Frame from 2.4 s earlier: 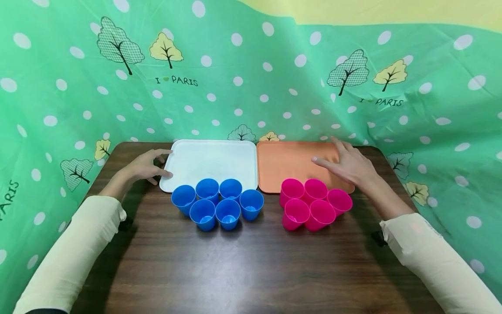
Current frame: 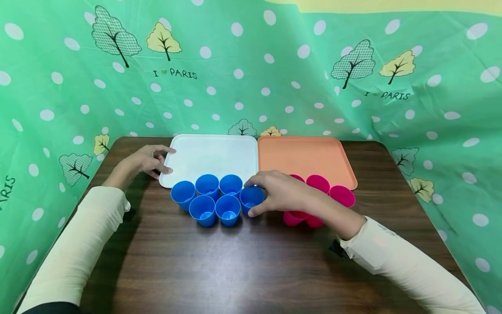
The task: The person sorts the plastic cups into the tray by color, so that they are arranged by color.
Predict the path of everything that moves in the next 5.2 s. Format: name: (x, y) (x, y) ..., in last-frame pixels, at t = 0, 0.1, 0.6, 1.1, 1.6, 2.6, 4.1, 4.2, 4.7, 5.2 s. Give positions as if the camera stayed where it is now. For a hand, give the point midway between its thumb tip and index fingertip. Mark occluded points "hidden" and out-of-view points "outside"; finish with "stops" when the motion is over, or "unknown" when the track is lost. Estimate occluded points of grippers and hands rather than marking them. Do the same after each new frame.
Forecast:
blue plastic cup: (252, 201) (252, 200) (252, 199) (256, 186) (254, 165) (242, 143) (237, 137) stops
right hand: (253, 202) (254, 202) (255, 199) (260, 185) (258, 163) (246, 139) (239, 131) (239, 131) (238, 133) (237, 147)

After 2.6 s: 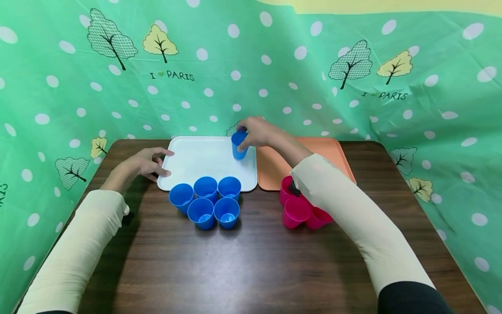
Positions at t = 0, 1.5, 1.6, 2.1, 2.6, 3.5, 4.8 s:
right hand: (244, 140) (237, 133) (236, 132) (236, 135) (235, 149) (237, 186) (234, 188)

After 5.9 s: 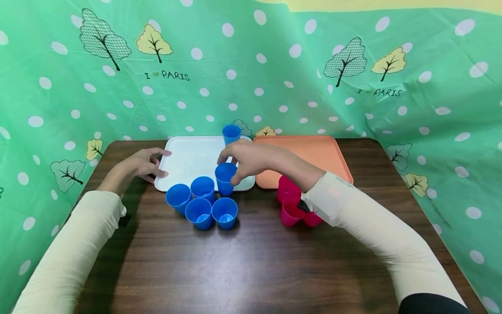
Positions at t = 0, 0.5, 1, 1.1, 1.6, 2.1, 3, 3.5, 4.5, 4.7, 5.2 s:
blue plastic cup: (225, 178) (223, 164) (219, 152) (219, 151) (214, 136) stops
right hand: (231, 175) (228, 161) (223, 148) (222, 145) (218, 132) (214, 128) (214, 132) (214, 131) (219, 136) (218, 141) (209, 158)

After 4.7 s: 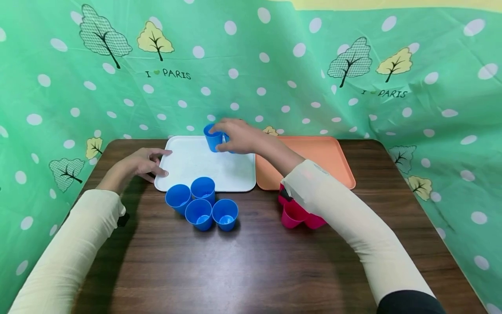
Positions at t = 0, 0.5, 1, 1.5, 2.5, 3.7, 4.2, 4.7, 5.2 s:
blue plastic cup: (203, 188) (203, 188) (203, 188) (203, 188) (202, 188) (211, 171) (213, 162) (213, 155) (213, 153)
right hand: (219, 141) (211, 158) (211, 182) (208, 191) (208, 191) (216, 170) (216, 159) (216, 151) (219, 150)

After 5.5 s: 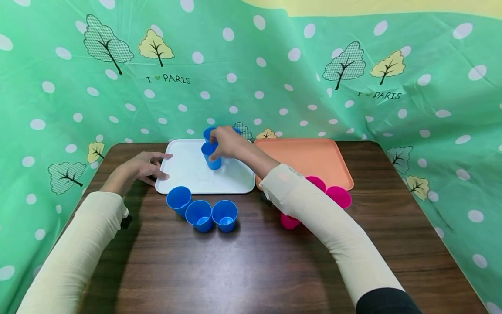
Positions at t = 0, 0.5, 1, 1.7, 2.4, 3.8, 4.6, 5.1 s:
blue plastic cup: (179, 201) (179, 201) (179, 201) (179, 201) (179, 201) (180, 193) (196, 182) (208, 178)
right hand: (217, 152) (215, 146) (207, 151) (186, 171) (179, 192) (180, 193) (195, 178) (209, 175)

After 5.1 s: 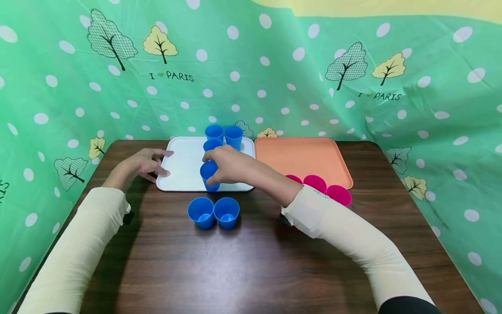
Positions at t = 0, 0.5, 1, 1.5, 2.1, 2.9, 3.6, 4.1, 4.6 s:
blue plastic cup: (209, 175) (224, 170) (236, 163) (236, 157) (232, 155) (234, 154) (234, 154) (234, 154) hidden
right hand: (211, 173) (227, 167) (240, 160) (240, 153) (237, 149) (239, 147) (238, 151) (230, 158) (217, 170)

